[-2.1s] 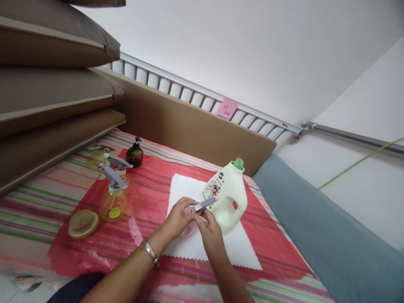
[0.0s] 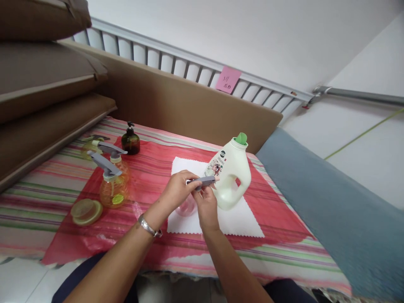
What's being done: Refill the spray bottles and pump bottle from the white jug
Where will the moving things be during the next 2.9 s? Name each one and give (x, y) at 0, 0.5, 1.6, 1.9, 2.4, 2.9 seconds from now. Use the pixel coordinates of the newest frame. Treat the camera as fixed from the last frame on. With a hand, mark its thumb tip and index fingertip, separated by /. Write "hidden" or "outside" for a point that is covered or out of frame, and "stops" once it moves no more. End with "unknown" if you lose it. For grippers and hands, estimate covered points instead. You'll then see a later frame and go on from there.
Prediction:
grey spray head with pink trigger: (203, 181) (202, 181) (204, 179) (218, 178) (222, 184) (215, 182)
left hand: (200, 182)/(203, 184) (200, 182)/(202, 182) (199, 181)/(201, 181) (199, 182)/(198, 180) (199, 184)/(195, 180) (198, 182)/(202, 181)
right hand: (193, 187)/(194, 180) (194, 189)/(197, 180) (192, 186)/(192, 180) (190, 183)/(193, 176) (190, 187)/(193, 179) (197, 201)/(198, 192)

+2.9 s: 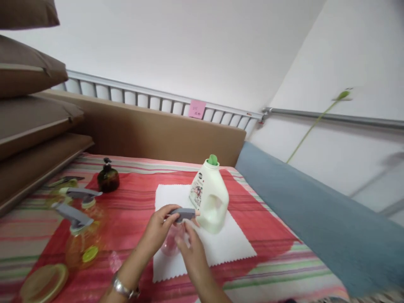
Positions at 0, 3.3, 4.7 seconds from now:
pink spray bottle: (172, 242) hidden (219, 179)
grey spray head with pink trigger: (184, 214) (228, 168) (228, 168)
yellow spray bottle: (84, 247) (91, 242) (162, 227)
grey spray head with green trigger: (74, 216) (97, 204) (130, 196)
right hand: (179, 234)/(179, 222) (93, 214)/(100, 216) (175, 229)/(172, 218)

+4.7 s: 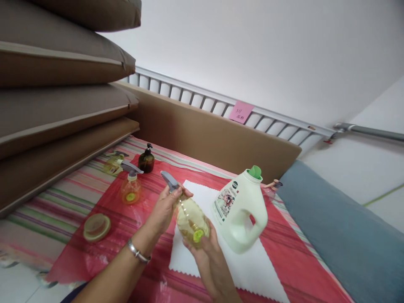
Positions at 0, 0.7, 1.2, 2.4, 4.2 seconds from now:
yellow spray bottle: (192, 221) (188, 224) (190, 231) (202, 232) (205, 237)
grey spray head with green trigger: (170, 182) (165, 181) (169, 187) (182, 198) (196, 207)
white jug with green spout: (241, 210) (241, 210) (241, 210) (241, 210) (304, 277)
left hand: (182, 188)/(183, 189) (177, 187)/(178, 189) (181, 190)/(182, 198) (194, 198)/(201, 200) (203, 205)/(211, 202)
right hand: (207, 229)/(202, 216) (204, 230)/(198, 214) (193, 244)/(199, 219) (194, 237)/(207, 220) (325, 285)/(313, 265)

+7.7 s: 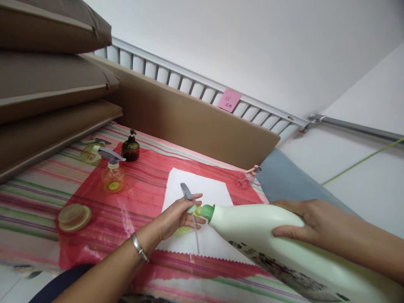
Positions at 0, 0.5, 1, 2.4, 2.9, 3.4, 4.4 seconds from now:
yellow spray bottle: (186, 224) (186, 224) (184, 222) (188, 219) (188, 219) (190, 215) (199, 244)
grey spray head with green trigger: (187, 194) (188, 194) (185, 192) (223, 242) (298, 301) outside (253, 230)
white jug with green spout: hidden (279, 246) (270, 246) (219, 178) stops
left hand: (195, 199)/(202, 195) (195, 199)/(202, 195) (192, 196)/(199, 193) (229, 261)/(219, 249) (221, 284)/(211, 243) (199, 224)/(194, 203) (203, 258)/(203, 230)

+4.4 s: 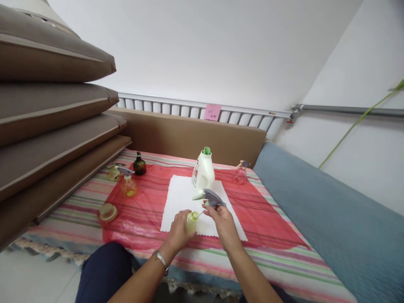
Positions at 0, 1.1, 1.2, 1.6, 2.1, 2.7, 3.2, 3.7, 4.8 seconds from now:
yellow spray bottle: (191, 223) (190, 222) (190, 220) (190, 222) (189, 221) (188, 221) (183, 225) (183, 227) (177, 226)
grey spray head with green trigger: (211, 199) (194, 205) (194, 204) (196, 204) (193, 205) (193, 205) (183, 206) stops
left hand: (193, 231)/(193, 212) (192, 230)/(191, 211) (192, 230)/(191, 211) (192, 230)/(191, 212) (192, 228)/(191, 211) (192, 229)/(190, 210) (195, 223)/(185, 201) (193, 217)/(191, 203) (191, 216)/(191, 207)
right hand: (207, 204)/(206, 201) (193, 214)/(193, 206) (194, 214)/(194, 206) (192, 215)/(194, 207) (190, 214)/(192, 206) (201, 221)/(203, 209) (191, 205)/(185, 204) stops

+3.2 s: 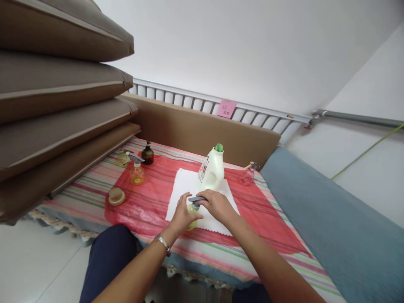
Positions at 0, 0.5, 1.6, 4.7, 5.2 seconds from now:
yellow spray bottle: (191, 218) (192, 220) (187, 218) (256, 184) (256, 184)
grey spray head with green trigger: (197, 200) (199, 201) (196, 199) (265, 174) (265, 174)
left hand: (201, 217)/(193, 195) (201, 211)/(199, 198) (199, 210)/(199, 202) (144, 194)/(139, 184) unknown

